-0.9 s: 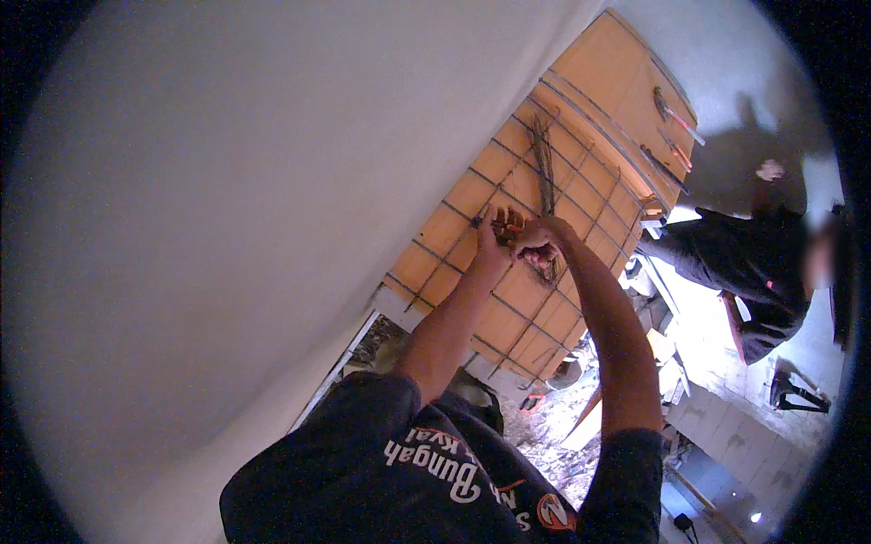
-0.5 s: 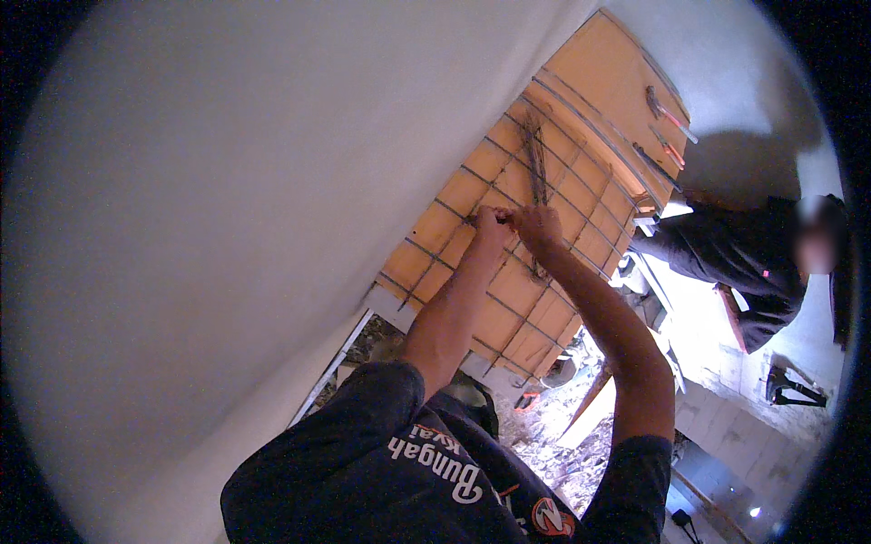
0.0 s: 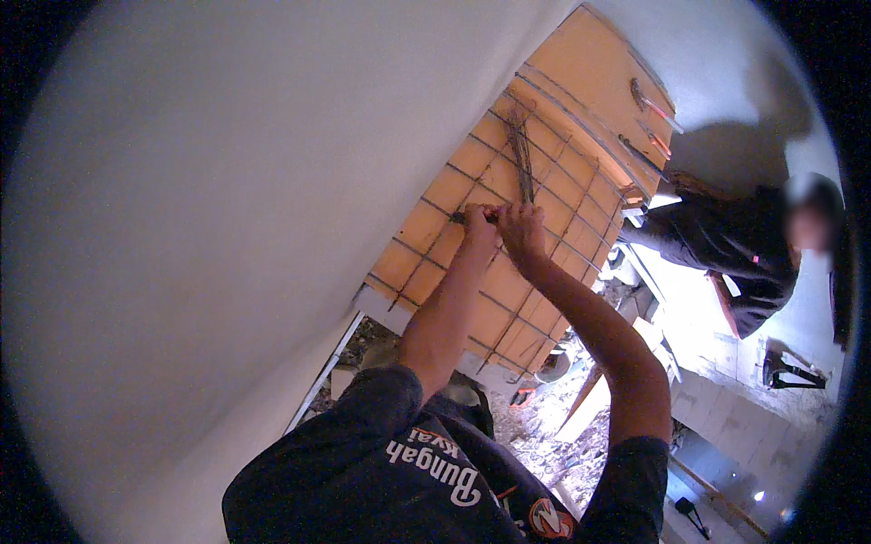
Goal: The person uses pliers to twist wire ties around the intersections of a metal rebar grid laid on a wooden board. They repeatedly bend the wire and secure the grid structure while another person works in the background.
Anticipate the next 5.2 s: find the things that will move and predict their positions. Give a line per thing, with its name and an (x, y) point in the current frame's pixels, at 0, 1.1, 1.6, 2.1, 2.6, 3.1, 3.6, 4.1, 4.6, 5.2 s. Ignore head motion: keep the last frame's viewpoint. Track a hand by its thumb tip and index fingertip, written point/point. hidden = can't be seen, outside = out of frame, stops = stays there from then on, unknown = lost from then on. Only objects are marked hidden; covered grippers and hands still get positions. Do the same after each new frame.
orange-handled pliers: (490, 215) (494, 230) (482, 231) (510, 326) (534, 326) (538, 334) stops
bundle of tie wires: (525, 174) (525, 174) (525, 174) (525, 174) (525, 174) (525, 174) (517, 219) (532, 201) (539, 219) (539, 219)
left hand: (471, 200)/(475, 211) (476, 206)/(482, 219) (475, 209)/(482, 223) (488, 307)/(482, 298) (513, 261)/(501, 254) (493, 312)/(485, 303) (525, 277)/(507, 247) (551, 204)/(529, 195) (532, 320)/(542, 316) (488, 270)/(492, 297)
right hand: (503, 223)/(509, 221) (503, 250)/(510, 248) (491, 256)/(500, 254) (496, 352)/(502, 348) (521, 338)/(538, 338) (542, 287)/(533, 296) (515, 337)/(524, 330) (577, 464)/(564, 472) (557, 421)/(544, 429) (489, 425)/(492, 419)

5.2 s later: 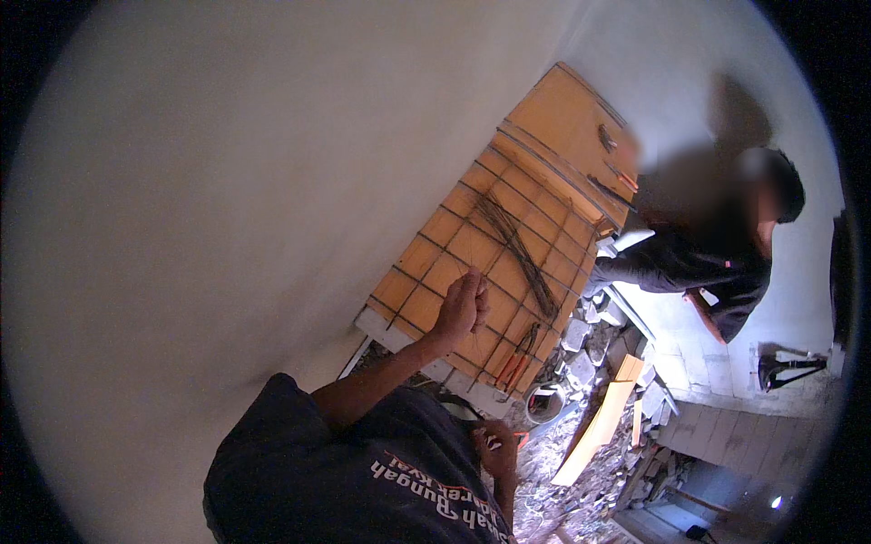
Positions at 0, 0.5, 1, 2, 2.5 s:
single thin tie wire: (476, 340) (527, 334) (470, 335) (437, 302) (451, 336)
left hand: (474, 269)/(478, 294) (521, 330)/(514, 359) (470, 273)/(477, 300) (429, 264)/(444, 282) (438, 254)/(441, 266)
right hand: (482, 430)/(486, 426) (542, 310)/(540, 300) (491, 366)/(486, 347) (454, 387)/(444, 373) (479, 404)/(472, 395)

